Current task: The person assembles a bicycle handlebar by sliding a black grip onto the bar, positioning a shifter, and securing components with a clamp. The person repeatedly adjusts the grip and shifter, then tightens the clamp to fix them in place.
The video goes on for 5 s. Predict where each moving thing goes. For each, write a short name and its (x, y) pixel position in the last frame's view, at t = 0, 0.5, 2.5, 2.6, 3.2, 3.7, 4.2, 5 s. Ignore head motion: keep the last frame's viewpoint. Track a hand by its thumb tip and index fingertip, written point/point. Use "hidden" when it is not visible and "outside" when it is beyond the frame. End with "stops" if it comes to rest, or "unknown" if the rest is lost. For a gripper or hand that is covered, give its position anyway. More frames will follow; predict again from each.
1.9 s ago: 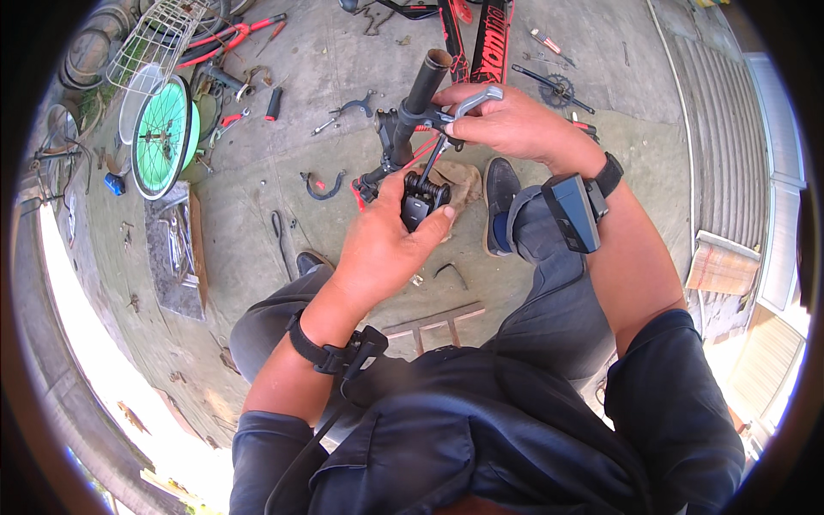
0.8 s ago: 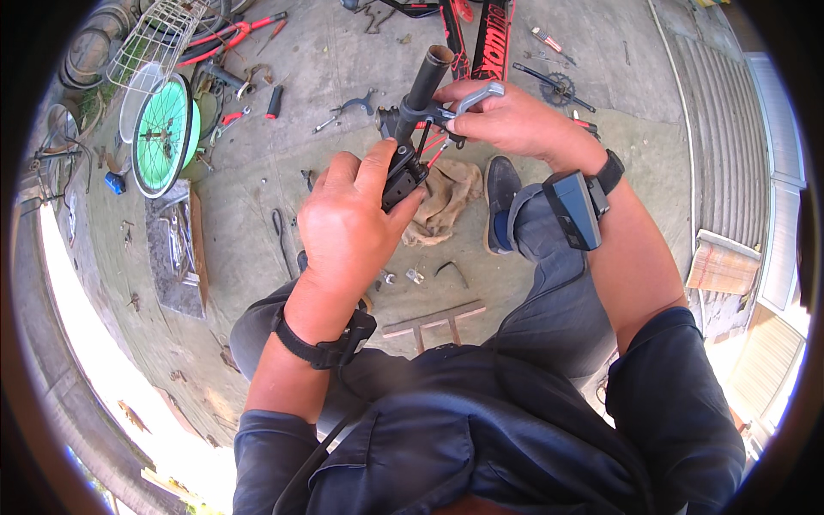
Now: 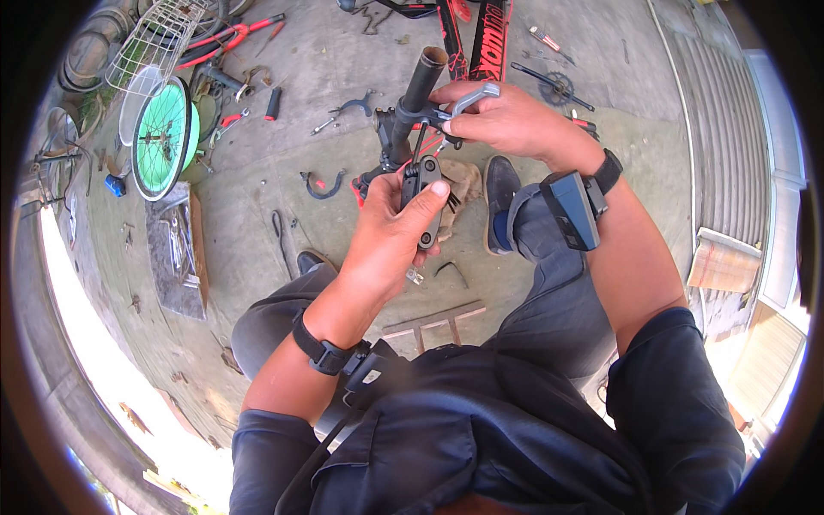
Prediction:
black folding hex multi-tool: (422, 200) (410, 202) (402, 201) (402, 201) (417, 204) (415, 197) (409, 199) (399, 198)
left hand: (434, 176)/(431, 189) (380, 160)/(440, 178) (404, 182)/(396, 171) (409, 184)/(393, 172) (387, 179)/(436, 190) (443, 210)/(397, 165) (386, 175)/(427, 176) (401, 179)/(398, 166)

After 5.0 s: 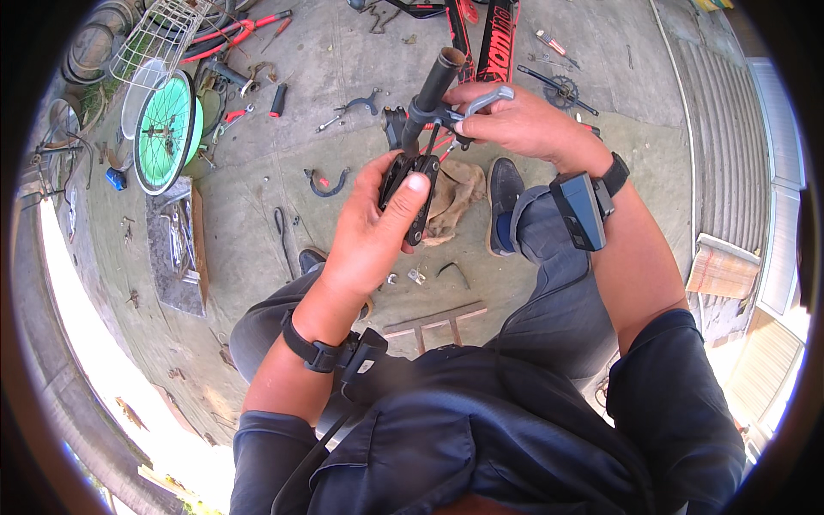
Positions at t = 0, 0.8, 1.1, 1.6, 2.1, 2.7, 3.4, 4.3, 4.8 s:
black folding hex multi-tool: (408, 197) (415, 204) (418, 215) (371, 246) (346, 244) hidden hidden hidden hidden
left hand: (412, 177)/(407, 164) (383, 174)/(445, 179) (402, 192)/(438, 198) (376, 259)/(356, 248) (349, 249)/(337, 225) (457, 136)/(440, 104) (425, 139)/(419, 126) (438, 143)/(428, 121) (438, 138)/(429, 120)
right hand: (459, 125)/(439, 110) (459, 129)/(439, 113) (454, 134)/(441, 108) (459, 128)/(442, 103) (484, 128)/(455, 95) (509, 81)/(475, 68) (440, 144)/(430, 114) (418, 137)/(418, 114) (413, 131)/(413, 117)

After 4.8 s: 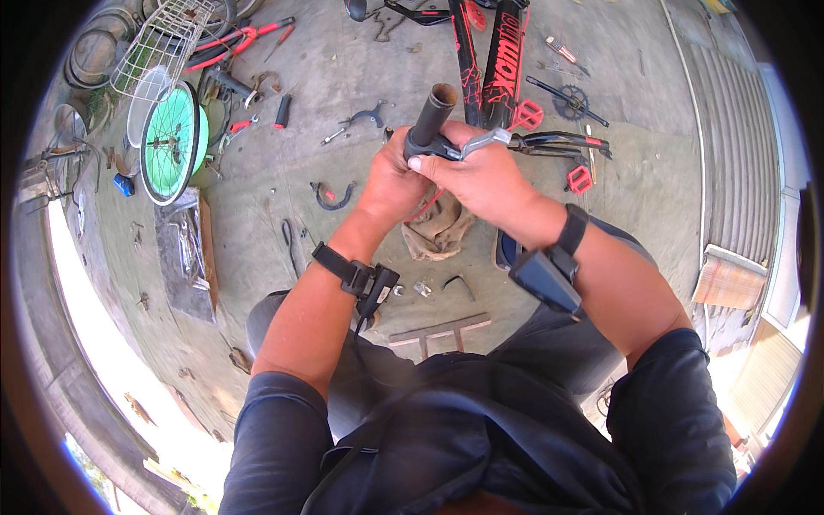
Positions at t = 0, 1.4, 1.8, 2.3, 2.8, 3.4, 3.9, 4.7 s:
silver brake lever with black clamp: (458, 149) (470, 182) (473, 175) (467, 175) (468, 161) (471, 169) (481, 161) (500, 156)
black bicycle handlebar: (417, 144) (423, 165) (427, 158) (422, 156) (419, 155) (422, 152) (422, 154) (430, 159)
left hand: (442, 162)/(433, 143) (439, 178)/(442, 149) (454, 170)/(453, 144) (449, 169)/(448, 143) (442, 165)/(443, 144) (446, 168)/(447, 136) (448, 165)/(448, 137) (447, 164)/(449, 153)
right hand: (414, 163)/(415, 144) (422, 187)/(433, 166) (422, 179)/(424, 164) (422, 179)/(420, 170) (420, 175)/(416, 160) (421, 178)/(417, 164) (428, 169)/(423, 157) (441, 174)/(424, 149)

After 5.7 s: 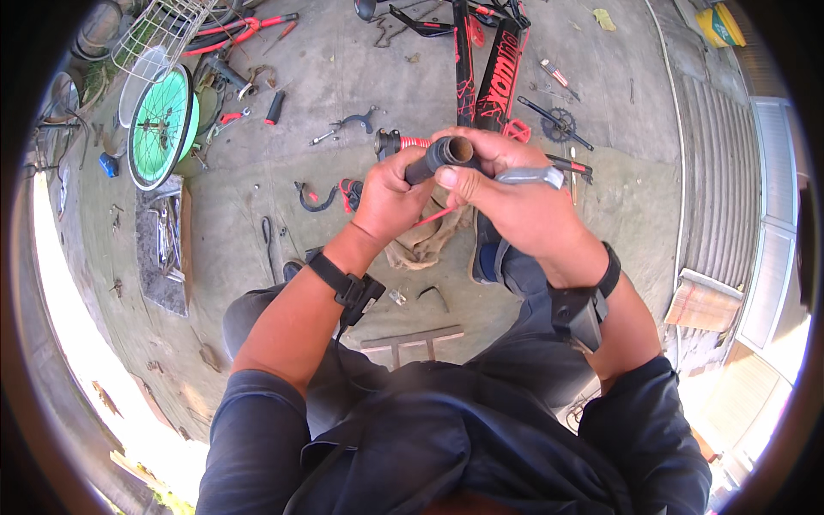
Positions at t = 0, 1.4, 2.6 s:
silver brake lever with black clamp: (500, 173) (507, 171) (508, 144)
right hand: (441, 179)/(430, 153) (449, 177)/(441, 153) (468, 187)/(431, 159)

